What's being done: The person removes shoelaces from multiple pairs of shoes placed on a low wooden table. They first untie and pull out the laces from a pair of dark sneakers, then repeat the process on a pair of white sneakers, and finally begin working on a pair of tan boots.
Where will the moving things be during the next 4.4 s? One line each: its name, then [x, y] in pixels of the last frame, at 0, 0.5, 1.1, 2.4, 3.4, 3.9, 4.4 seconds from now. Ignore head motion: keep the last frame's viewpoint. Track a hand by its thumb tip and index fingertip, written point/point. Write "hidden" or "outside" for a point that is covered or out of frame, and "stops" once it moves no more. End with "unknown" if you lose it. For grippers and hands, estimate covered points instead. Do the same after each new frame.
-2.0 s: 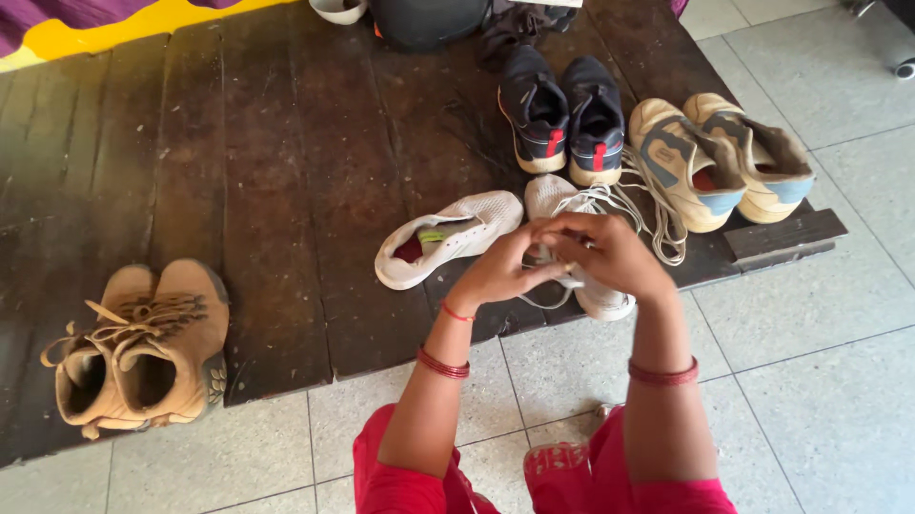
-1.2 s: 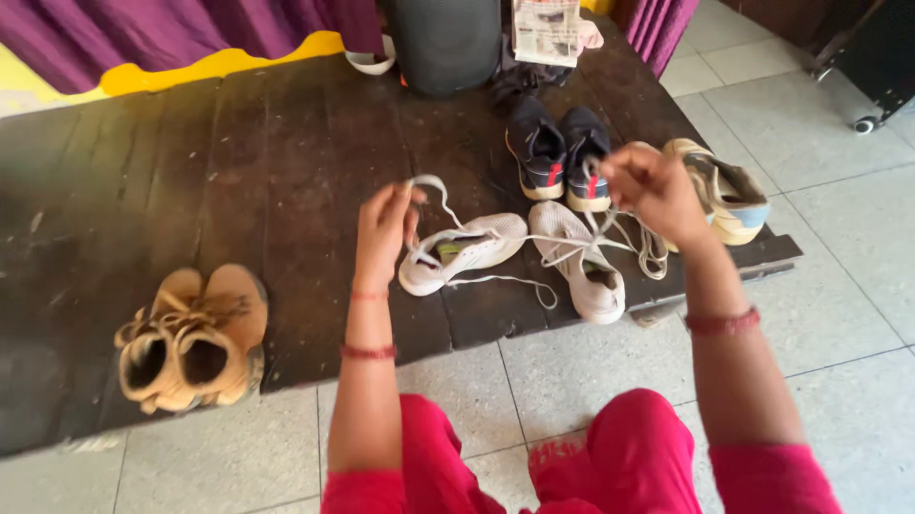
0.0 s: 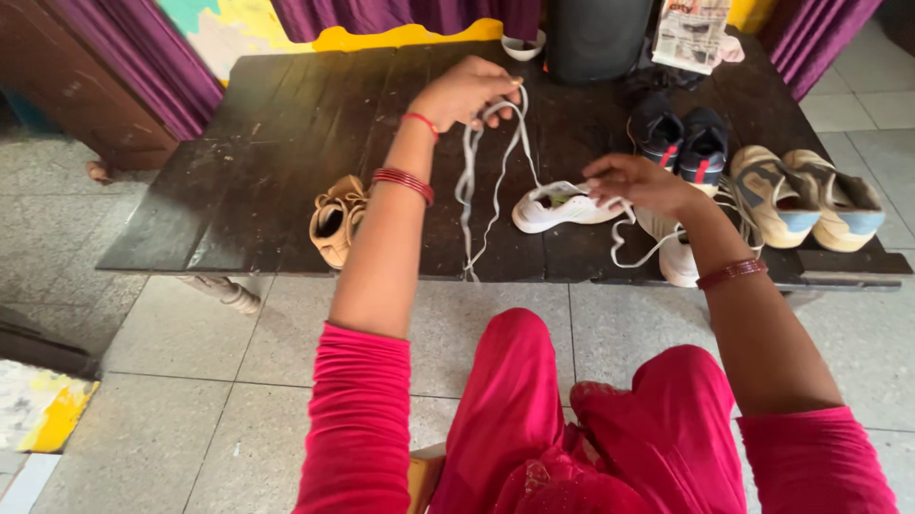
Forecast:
white shoelaces: [497, 164] [497, 164] [410, 193] [354, 212] [346, 218] [424, 223] [504, 172]
left hand: [516, 79]/[510, 99] [502, 71]/[499, 95] [398, 91]/[405, 118] [314, 265]/[317, 264] [363, 294]/[361, 272] [414, 170]/[419, 160] [528, 87]/[537, 78]
right hand: [593, 189]/[586, 178] [511, 123]/[507, 122] [376, 143]/[375, 151] [275, 158]/[298, 174] [282, 152]/[302, 165] [399, 157]/[398, 145] [472, 177]/[470, 179]

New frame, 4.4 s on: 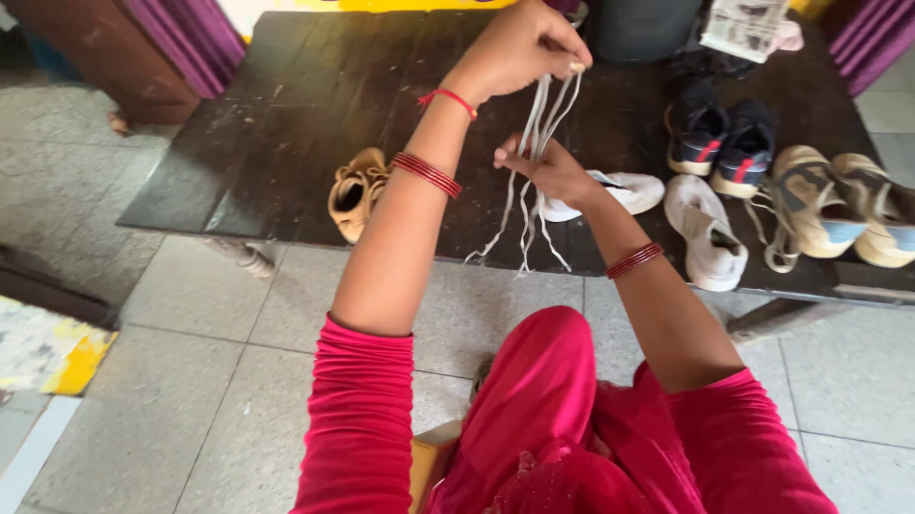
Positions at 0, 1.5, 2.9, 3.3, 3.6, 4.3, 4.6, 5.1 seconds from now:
white sneaker with green insole: [615, 193] [599, 186] [564, 122] stops
white sneaker: [705, 231] [692, 221] [603, 123] stops
white shoelaces: [535, 157] [568, 239] [524, 93] [527, 72] [527, 118] stops
tan boot: [355, 194] [355, 194] [355, 194] [355, 194] [355, 194] [359, 179] [475, 146] [648, 173]
tan boot: [393, 195] [393, 195] [393, 195] [393, 195] [393, 195] [408, 191] [507, 192] [635, 222]
brown boot lace: hidden [382, 173] [382, 173] [382, 173] [382, 173] [401, 174] [509, 178] [651, 210]
left hand: [569, 68]/[580, 59] [601, 204]/[602, 200] [526, 52]/[524, 64] [527, 110]/[527, 92] [499, 156]/[490, 129] [386, 184]/[381, 180] [467, 178]/[471, 165] [604, 187]/[617, 175]
right hand: [501, 160]/[498, 162] [691, 248]/[694, 215] [600, 139]/[610, 130] [583, 160]/[589, 153] [584, 168]/[589, 162] [608, 199]/[608, 192] [674, 183]/[673, 177] [683, 189]/[684, 187]

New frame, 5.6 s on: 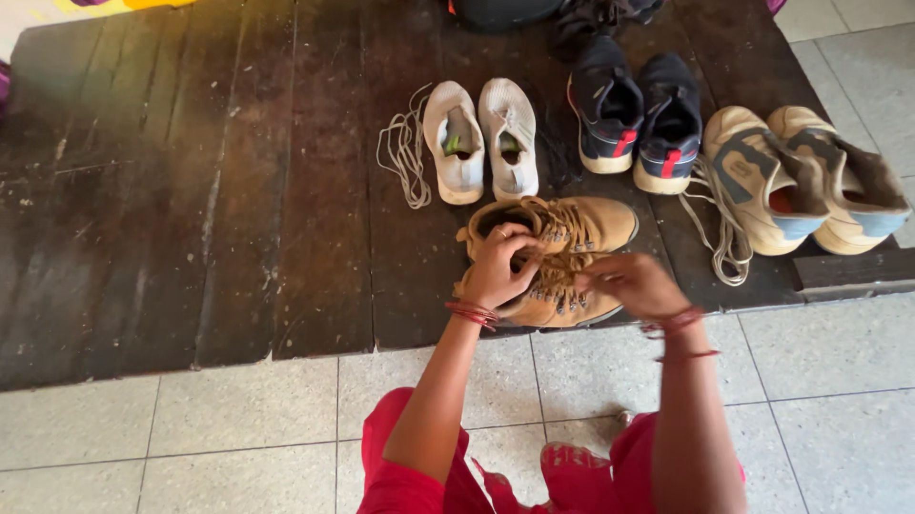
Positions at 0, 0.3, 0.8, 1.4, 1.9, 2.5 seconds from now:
brown boot lace: [562, 274] [613, 262] [548, 267] [565, 281] [556, 293] [626, 284]
left hand: [536, 260]/[538, 247] [541, 271]/[543, 257] [526, 230]/[521, 241] [480, 240]/[457, 238] [527, 276]/[533, 254] [532, 275]/[529, 256]
right hand: [587, 284]/[584, 278] [709, 245]/[692, 243] [538, 293]/[545, 279] [585, 278]/[585, 266] [562, 270]/[555, 269] [766, 259]/[757, 257]

